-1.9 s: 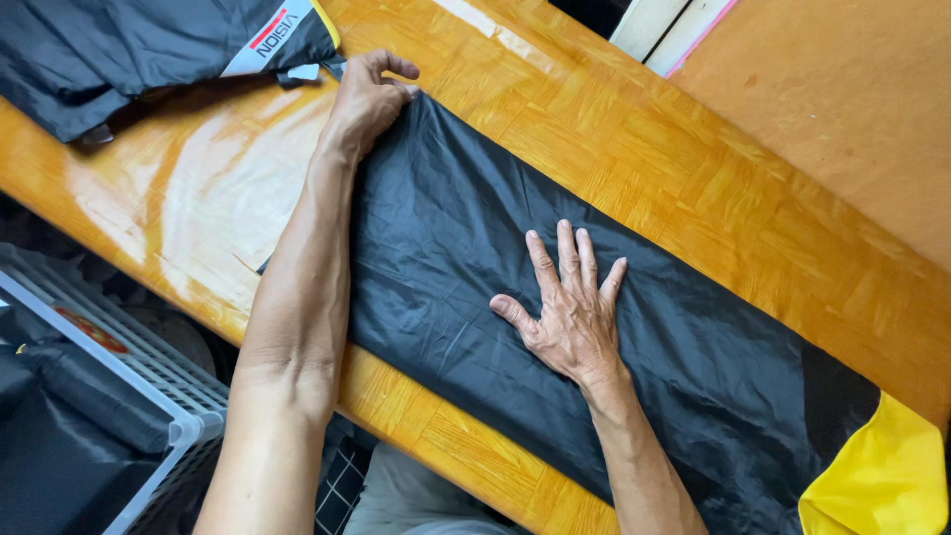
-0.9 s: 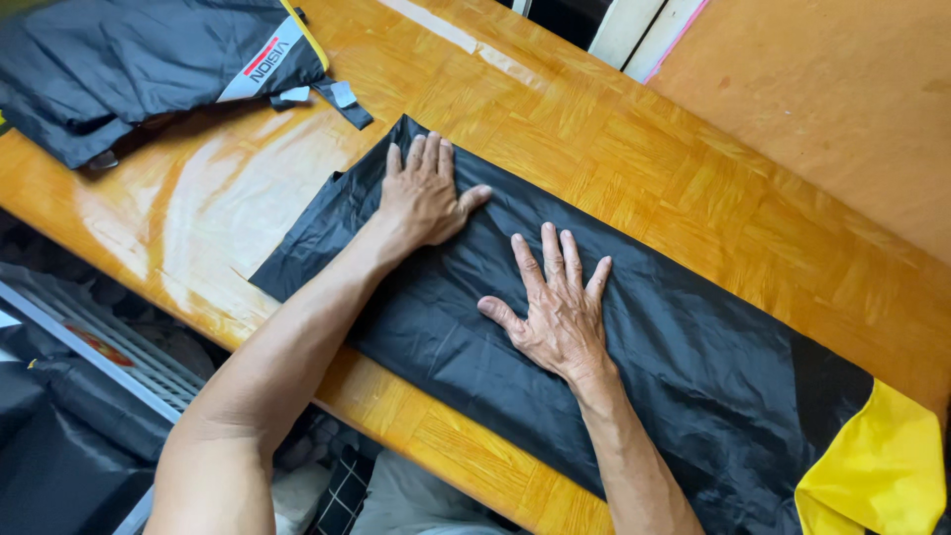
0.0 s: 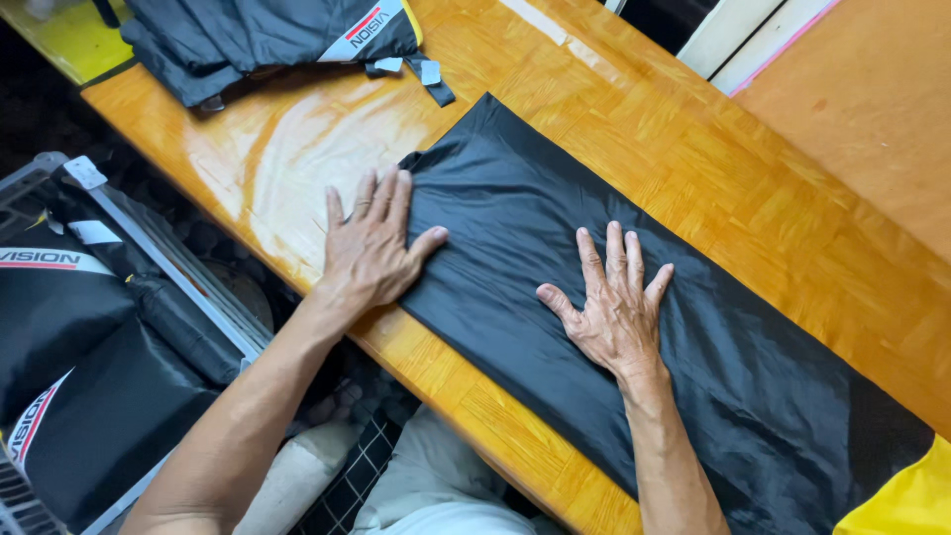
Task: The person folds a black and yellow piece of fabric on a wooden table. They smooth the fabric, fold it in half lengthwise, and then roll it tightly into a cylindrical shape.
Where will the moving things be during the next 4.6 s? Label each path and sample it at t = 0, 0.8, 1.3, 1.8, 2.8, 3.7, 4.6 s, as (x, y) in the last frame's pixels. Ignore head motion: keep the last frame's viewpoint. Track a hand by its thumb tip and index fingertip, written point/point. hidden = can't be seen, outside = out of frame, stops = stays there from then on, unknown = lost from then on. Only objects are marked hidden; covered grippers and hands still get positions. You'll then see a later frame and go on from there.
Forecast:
left hand: (450, 233)/(407, 179) (562, 184)/(534, 132) (550, 155)/(538, 105) (539, 182)/(559, 145) (553, 188)/(561, 138) (552, 186)/(554, 136) (561, 203)/(560, 130)
right hand: (541, 287)/(582, 233) (541, 287)/(583, 232) (582, 266)/(601, 228) (505, 183)/(555, 148) (839, 376)/(905, 399) (733, 295)/(785, 281) (596, 304)/(659, 262)

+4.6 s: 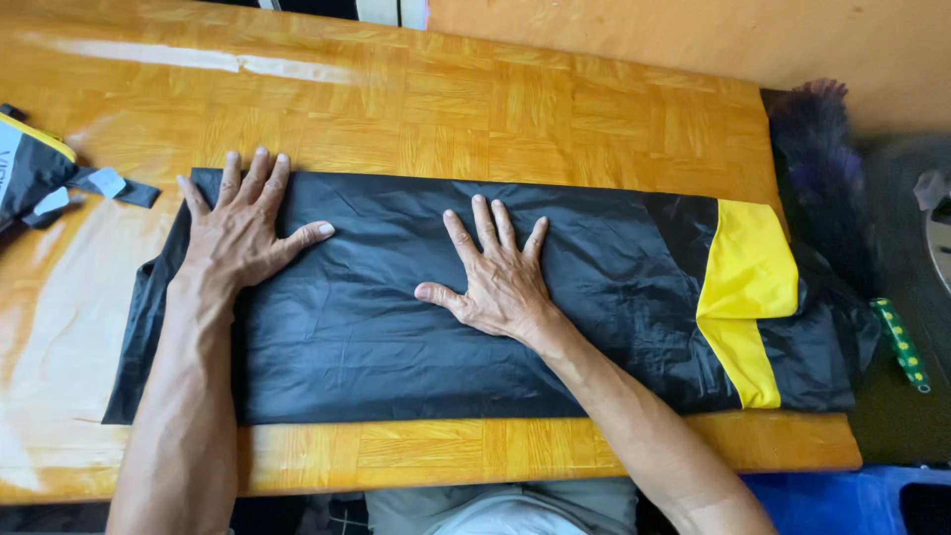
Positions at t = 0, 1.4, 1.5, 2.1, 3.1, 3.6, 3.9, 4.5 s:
left hand: (331, 225)/(285, 156) (479, 359)/(454, 246) (480, 369)/(451, 242) (472, 346)/(455, 245) (481, 359)/(463, 239) (478, 365)/(464, 242) (477, 363)/(464, 242) (412, 309)/(362, 235)
right hand: (418, 294)/(451, 217) (483, 344)/(507, 267) (552, 345)/(580, 272) (427, 445)/(433, 334) (496, 324)/(521, 242) (661, 256)/(704, 229) (512, 244)/(537, 188) (619, 212)/(657, 186)

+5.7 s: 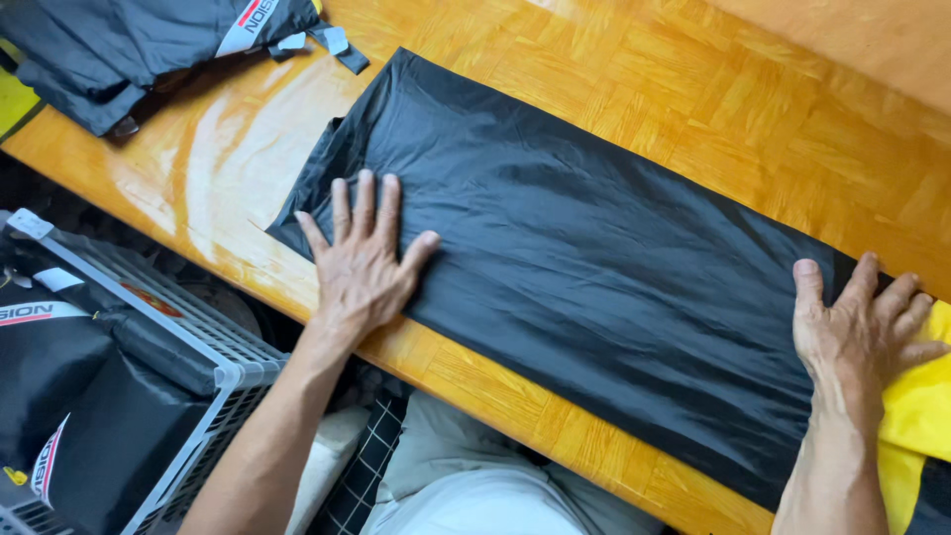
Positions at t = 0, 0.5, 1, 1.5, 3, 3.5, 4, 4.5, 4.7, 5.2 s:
long black and yellow fabric garment: (632, 290) (632, 290) (643, 289) (653, 293) (617, 305) (678, 239) (652, 265) (624, 318) (638, 291) (648, 271)
left hand: (435, 233)/(393, 177) (349, 151)/(299, 124) (385, 154)/(353, 146) (365, 145)/(360, 99) (247, 63)/(344, 110) (267, 24)/(400, 72) (287, 108)/(365, 93) (269, 163)/(307, 108) (300, 81)/(405, 123) (355, 58)/(367, 88)
right hand: (809, 261)/(875, 260) (808, 261)/(885, 239) (659, 345)/(696, 283) (659, 421)/(648, 365) (890, 442)/(863, 389) (941, 315)/(896, 280) outside/(881, 271) outside/(941, 395) (855, 321)/(825, 299) (641, 287)/(688, 216)

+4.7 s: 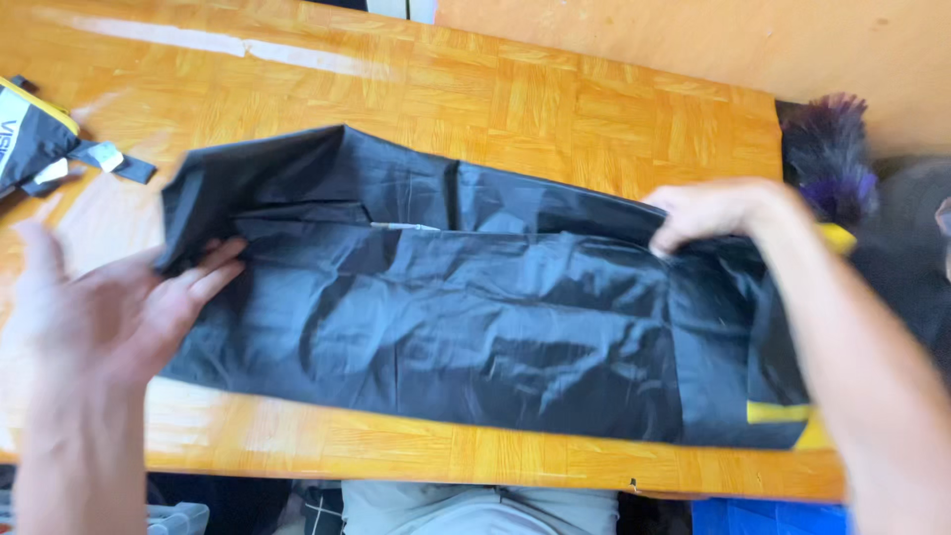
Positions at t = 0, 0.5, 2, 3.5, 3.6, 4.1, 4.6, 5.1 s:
long black and yellow fabric garment: (498, 297) (499, 276) (512, 272) (484, 277) (483, 278) (483, 278) (522, 267) (522, 267)
left hand: (50, 223)/(206, 223) (119, 177)/(159, 197) (447, 295)/(446, 223) (451, 290)/(448, 220) (451, 291)/(447, 221) (452, 288)/(446, 220) (455, 286)/(445, 218) (367, 233)/(322, 177)
right hand: (667, 255)/(644, 245) (499, 293)/(514, 217) (634, 232)/(658, 189) (819, 395)/(805, 369) (807, 391)/(793, 373) (811, 376)/(833, 356) (589, 274)/(604, 212) (506, 265)/(516, 208)

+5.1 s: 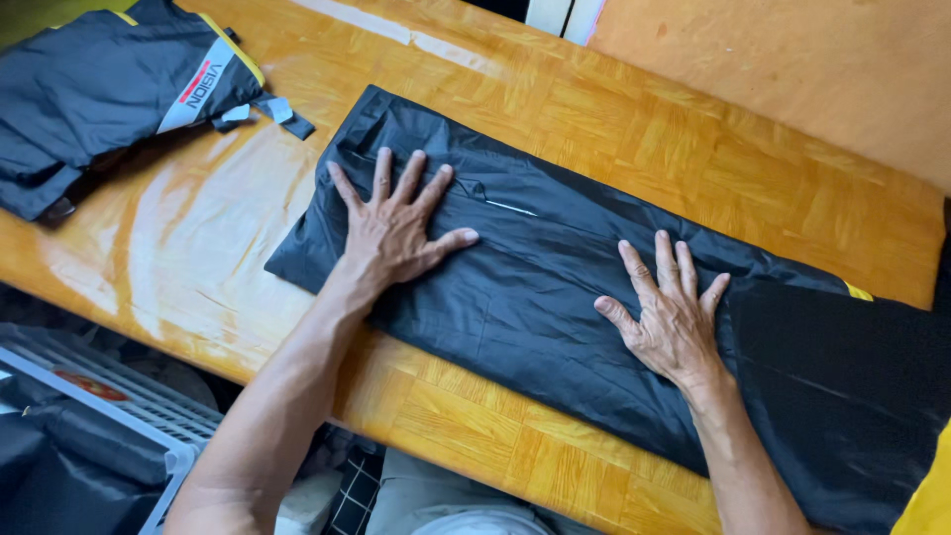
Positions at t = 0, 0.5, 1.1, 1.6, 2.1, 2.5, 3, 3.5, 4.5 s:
left hand: (480, 236)/(452, 174) (439, 199)/(422, 158) (617, 323)/(626, 257) stops
right hand: (601, 301)/(624, 246) (599, 300)/(625, 245) (610, 299)/(639, 245) (795, 311)/(828, 286) (855, 314)/(904, 302) outside outside outside outside

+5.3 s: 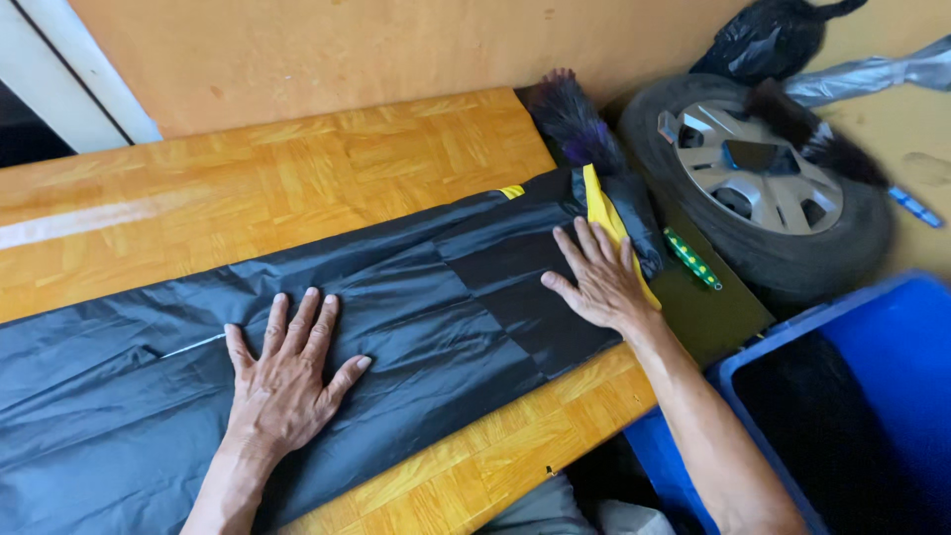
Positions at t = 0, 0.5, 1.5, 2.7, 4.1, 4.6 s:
left hand: (365, 359)/(335, 299) (366, 357)/(335, 298) (366, 358)/(335, 299) (308, 319)/(259, 277) (2, 358)/outside (110, 462)/(28, 435)
right hand: (545, 273)/(556, 231) (464, 284)/(484, 230) (493, 215)/(515, 186) (337, 276)/(351, 231) (327, 291)/(348, 229) (327, 289)/(350, 232)

